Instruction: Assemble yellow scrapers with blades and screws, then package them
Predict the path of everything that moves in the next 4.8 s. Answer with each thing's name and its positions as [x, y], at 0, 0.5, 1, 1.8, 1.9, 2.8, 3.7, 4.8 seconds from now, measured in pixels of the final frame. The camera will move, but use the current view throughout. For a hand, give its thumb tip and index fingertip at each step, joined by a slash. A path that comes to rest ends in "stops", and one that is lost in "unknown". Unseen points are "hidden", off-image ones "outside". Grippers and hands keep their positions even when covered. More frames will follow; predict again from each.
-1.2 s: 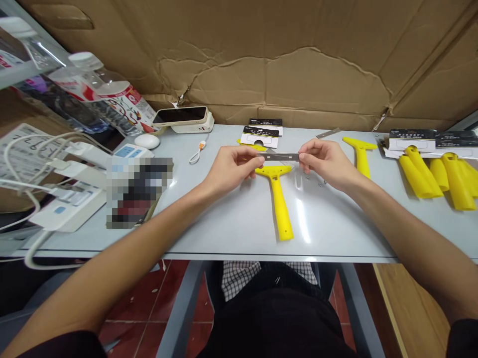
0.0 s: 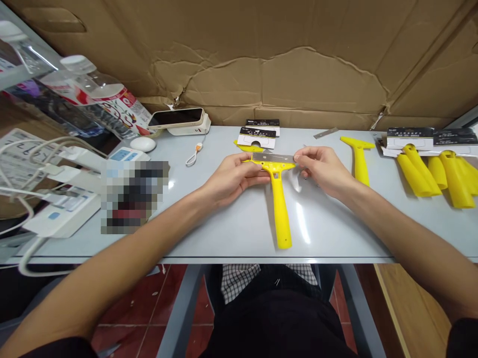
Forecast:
left hand: [265, 165]/[269, 161] [266, 166]/[269, 159] [261, 164]/[266, 154] [265, 164]/[271, 159] [265, 164]/[271, 159] [264, 164]/[264, 152] [262, 164]/[261, 154] [256, 163]/[250, 151]
right hand: [289, 159]/[295, 161] [292, 155]/[299, 154] [294, 161]/[295, 162] [289, 162]/[292, 158] [290, 162]/[296, 153] [292, 164]/[296, 155] [286, 166]/[287, 165] [285, 165]/[285, 164]

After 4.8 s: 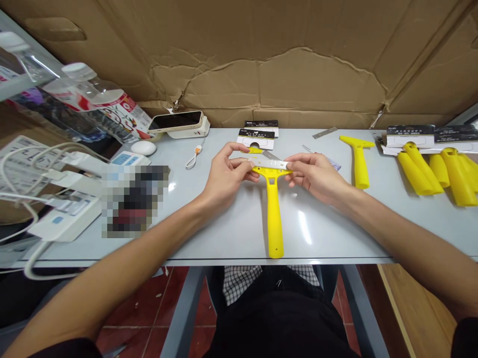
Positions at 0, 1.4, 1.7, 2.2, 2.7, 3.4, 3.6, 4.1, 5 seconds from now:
yellow blade clamp plate: hidden [239, 163] [242, 165] [239, 159] [235, 148] [269, 151] [271, 155] [276, 166] [275, 169]
left hand: [254, 164]/[248, 153] [231, 155]/[232, 152] [252, 171]/[250, 165] [234, 160]/[245, 140] [229, 142]/[229, 140] [255, 151]/[252, 149] [258, 153]/[255, 153] [263, 159]/[260, 158] [262, 167]/[261, 160]

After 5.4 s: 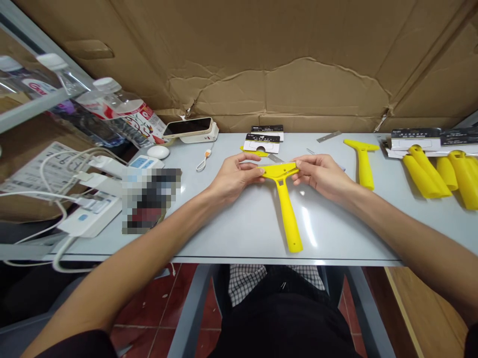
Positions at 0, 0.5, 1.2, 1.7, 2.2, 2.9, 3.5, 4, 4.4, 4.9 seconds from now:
yellow scraper handle: [287, 209] [288, 211] [290, 212] [290, 213] [289, 211] [289, 213] [292, 213] [291, 213] [283, 209] [279, 216]
yellow blade clamp plate: [279, 171] [280, 173] [279, 173] [280, 174] [281, 173] [280, 175] [281, 175] [281, 176] [278, 173] [278, 181]
left hand: [265, 171]/[260, 161] [267, 171]/[261, 162] [269, 172]/[270, 177] [269, 172]/[270, 176] [267, 168]/[271, 172] [269, 171]/[271, 174] [270, 173]/[273, 177] [270, 175]/[270, 181] [264, 172]/[264, 176] [265, 178]/[266, 182]
right hand: [293, 163]/[291, 165] [291, 167]/[291, 167] [290, 168]/[291, 167] [290, 171]/[293, 168] [291, 171]/[291, 165] [290, 172]/[291, 165] [289, 173]/[289, 170] [286, 171]/[288, 173] [330, 167]/[325, 170] [315, 176]/[311, 179]

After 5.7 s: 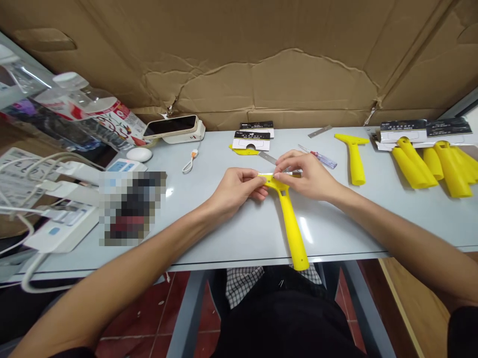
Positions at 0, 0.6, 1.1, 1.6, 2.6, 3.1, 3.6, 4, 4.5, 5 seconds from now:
yellow scraper handle: [289, 220] [290, 221] [288, 216] [281, 211] [278, 209] [265, 200] [252, 200] [249, 201] [238, 195] [240, 198]
metal scraper blade: [271, 174] [267, 174] [272, 170] [273, 163] [270, 161] [267, 154] [271, 156] [270, 158] [263, 148] [267, 154]
yellow blade clamp plate: [277, 184] [277, 185] [277, 179] [274, 173] [272, 170] [268, 163] [270, 163] [268, 167] [259, 156] [264, 163]
small silver screw: hidden [270, 179] [267, 179] [263, 173] [260, 169] [258, 161] [256, 158] [254, 156] [252, 153] [253, 160]
left hand: [269, 178]/[269, 186] [270, 177]/[271, 186] [267, 176]/[267, 184] [260, 170]/[261, 176] [259, 167]/[259, 172] [260, 161]/[247, 151] [266, 184]/[267, 159] [269, 188]/[269, 165] [257, 182]/[252, 175] [258, 193]/[249, 188]
right hand: [275, 176]/[274, 180] [271, 180]/[269, 181] [284, 168]/[275, 163] [283, 174]/[286, 175] [283, 165]/[286, 163] [282, 160]/[285, 159] [280, 163]/[285, 162] [276, 167]/[283, 166] [306, 127]/[306, 137] [309, 166]/[301, 168]

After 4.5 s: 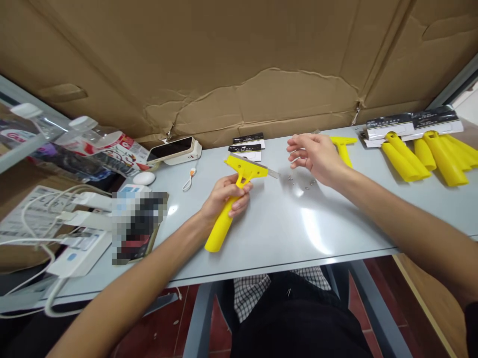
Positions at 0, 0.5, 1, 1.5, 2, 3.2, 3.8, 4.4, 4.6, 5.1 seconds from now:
yellow scraper handle: [229, 207] [230, 210] [231, 210] [236, 212] [240, 215] [240, 217] [236, 213] [234, 208] stops
metal scraper blade: [249, 160] [252, 166] [252, 166] [255, 168] [256, 170] [257, 171] [252, 167] [245, 162] stops
yellow blade clamp plate: [246, 168] [250, 174] [249, 174] [254, 175] [255, 179] [255, 179] [250, 174] [244, 170] stops
small silver screw: [239, 166] [239, 173] [239, 173] [245, 173] [249, 177] [249, 177] [241, 173] [235, 170] stops
small silver screw: hidden hidden hidden hidden [270, 184] [270, 186] [263, 177] [256, 173] stops
small clear-handled screwdriver: [306, 161] [306, 161] [306, 161] hidden hidden hidden [305, 159] [293, 163] [285, 173] [285, 174]
left hand: [247, 193]/[242, 187] [247, 203]/[240, 200] [247, 199]/[242, 195] [253, 199]/[249, 199] [257, 204]/[253, 199] [258, 208]/[258, 201] [260, 190]/[248, 201] [254, 185]/[243, 192] [255, 186]/[245, 193] [257, 187]/[246, 194]
right hand: [287, 136]/[289, 145] [300, 170]/[293, 173] [317, 182]/[311, 179] [302, 175]/[299, 180] [274, 184]/[274, 187] [275, 186]/[276, 186] [305, 163]/[303, 156] [299, 169]/[291, 167] [293, 177]/[282, 177] [292, 178]/[280, 179]

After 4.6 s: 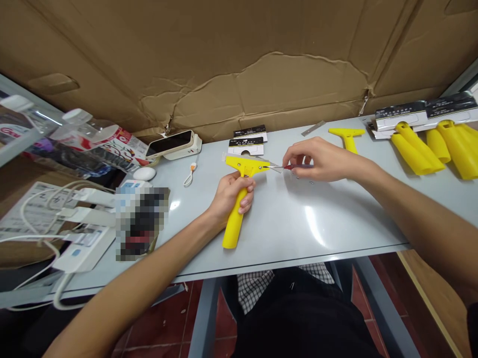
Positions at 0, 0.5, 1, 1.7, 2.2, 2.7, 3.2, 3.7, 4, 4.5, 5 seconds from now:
right hand: [297, 171]/[286, 172] [297, 172]/[284, 173] [290, 169]/[282, 173] [291, 162]/[287, 162] [284, 157]/[283, 161] [288, 161]/[281, 170] [283, 165]/[276, 160] [283, 166]/[284, 173] [289, 171]/[284, 161] [283, 166]/[282, 165] [289, 164]/[283, 165]

